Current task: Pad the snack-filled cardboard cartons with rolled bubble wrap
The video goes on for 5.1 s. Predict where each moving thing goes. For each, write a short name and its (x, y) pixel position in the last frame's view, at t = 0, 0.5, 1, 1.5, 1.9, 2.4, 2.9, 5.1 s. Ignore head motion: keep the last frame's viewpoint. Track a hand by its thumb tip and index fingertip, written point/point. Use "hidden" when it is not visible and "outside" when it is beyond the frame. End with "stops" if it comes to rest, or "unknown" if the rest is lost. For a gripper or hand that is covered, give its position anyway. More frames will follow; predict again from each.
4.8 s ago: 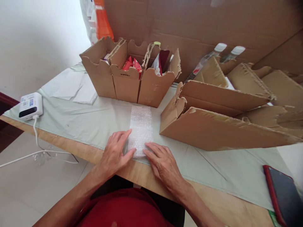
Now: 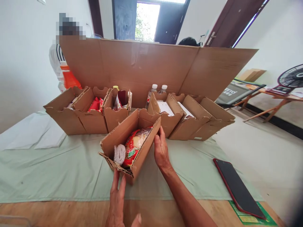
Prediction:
long bubble wrap strip: (119, 154) (126, 148) hidden hidden hidden hidden hidden hidden
carton with red-and-clear cracker bag: (133, 146) (135, 138) (145, 119) (129, 106) stops
carton with maroon-and-white pouch: (117, 110) (117, 110) (117, 110) (117, 110) (117, 110) (112, 113) (136, 166) (132, 137)
left hand: (139, 208)/(122, 171) (146, 199)/(136, 167) (156, 156)/(152, 137) (151, 171)/(157, 158) (108, 186)/(116, 174) (97, 179)/(103, 170) (92, 179)/(91, 165) (65, 174)/(73, 165)
right hand: (157, 134)/(159, 125) (155, 138)/(149, 130) (162, 137)/(154, 136) (161, 137)/(155, 136) (136, 129)/(137, 122) (116, 120)/(114, 121) (187, 183)/(187, 161) unknown

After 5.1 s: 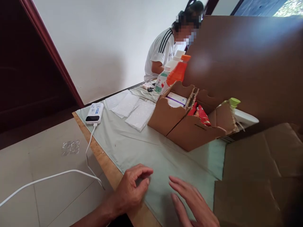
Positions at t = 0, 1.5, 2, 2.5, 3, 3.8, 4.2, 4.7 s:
short bubble wrap strip: (141, 115) (170, 199) (182, 212) (184, 213) (180, 210) outside outside outside
left hand: (148, 179)/(155, 174) (170, 184)/(155, 154) (164, 207)/(168, 182) outside/(176, 204) (164, 203)/(170, 191) outside/(170, 197) outside/(179, 215) outside

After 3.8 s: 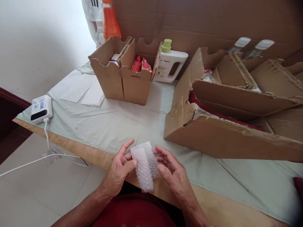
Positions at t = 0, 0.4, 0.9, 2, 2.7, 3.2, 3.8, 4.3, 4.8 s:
carton with maroon-and-white pouch: (234, 125) (234, 125) (234, 125) (234, 125) (234, 125) (234, 125) (234, 125) (233, 161) (234, 164)
short bubble wrap strip: (144, 165) (152, 168) (151, 174) outside (216, 115) (214, 113) (227, 116) (217, 135) (211, 132)
left hand: (139, 157)/(132, 139) (153, 169)/(142, 147) (149, 168)/(147, 153) (164, 136)/(160, 132) (165, 145)/(164, 143) (167, 145)/(164, 143) (163, 144)/(162, 134) (175, 162)/(167, 137) (168, 162)/(162, 137)
right hand: (156, 162)/(154, 149) (155, 162)/(157, 164) (155, 175)/(157, 180) outside (250, 116)/(240, 121) (250, 118)/(249, 128) outside (238, 185)/(235, 177) (247, 188)/(251, 174)

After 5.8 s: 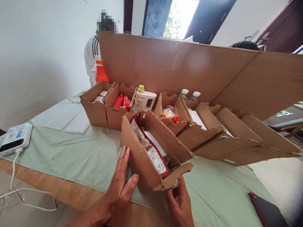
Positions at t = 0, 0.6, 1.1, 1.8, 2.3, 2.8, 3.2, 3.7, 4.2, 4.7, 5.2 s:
carton with maroon-and-white pouch: (151, 153) (145, 130) (144, 126) (145, 112) stops
short bubble wrap strip: (155, 144) (150, 131) (150, 123) (150, 109) stops
carton with bright red snack bags: (120, 108) (120, 108) (120, 108) (120, 108) (120, 108) (131, 154) (142, 169) (167, 144) (174, 146) (179, 143) (179, 143)
left hand: (136, 176)/(130, 151) (123, 139)/(128, 131) (137, 153)/(138, 146) (137, 161)/(141, 151) (113, 182)/(119, 176) (88, 170)/(83, 155) (104, 171)/(102, 153) (135, 164)/(135, 146) (136, 169)/(137, 151) (137, 170)/(138, 151) (91, 160)/(96, 153)
right hand: (165, 180)/(166, 167) (148, 164)/(152, 149) (150, 159)/(152, 149) (151, 161)/(148, 154) (123, 112)/(121, 105) (151, 171)/(142, 168) (164, 218)/(167, 185) (177, 169)/(179, 166) (182, 170)/(181, 172) (194, 181)/(195, 175) (117, 164)/(111, 159)

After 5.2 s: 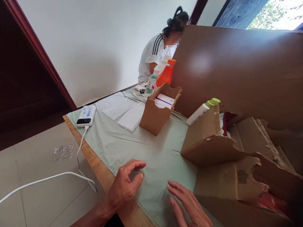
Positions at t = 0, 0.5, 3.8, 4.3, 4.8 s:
wide bubble wrap sheet: (115, 105) (115, 105) (161, 161) (167, 202) (168, 218)
left hand: (141, 175)/(147, 167) (138, 179)/(144, 169) (150, 196)/(158, 198) outside/(159, 224) (133, 210)/(144, 215)
right hand: (173, 202)/(166, 189) (116, 121)/(116, 116) outside outside outside

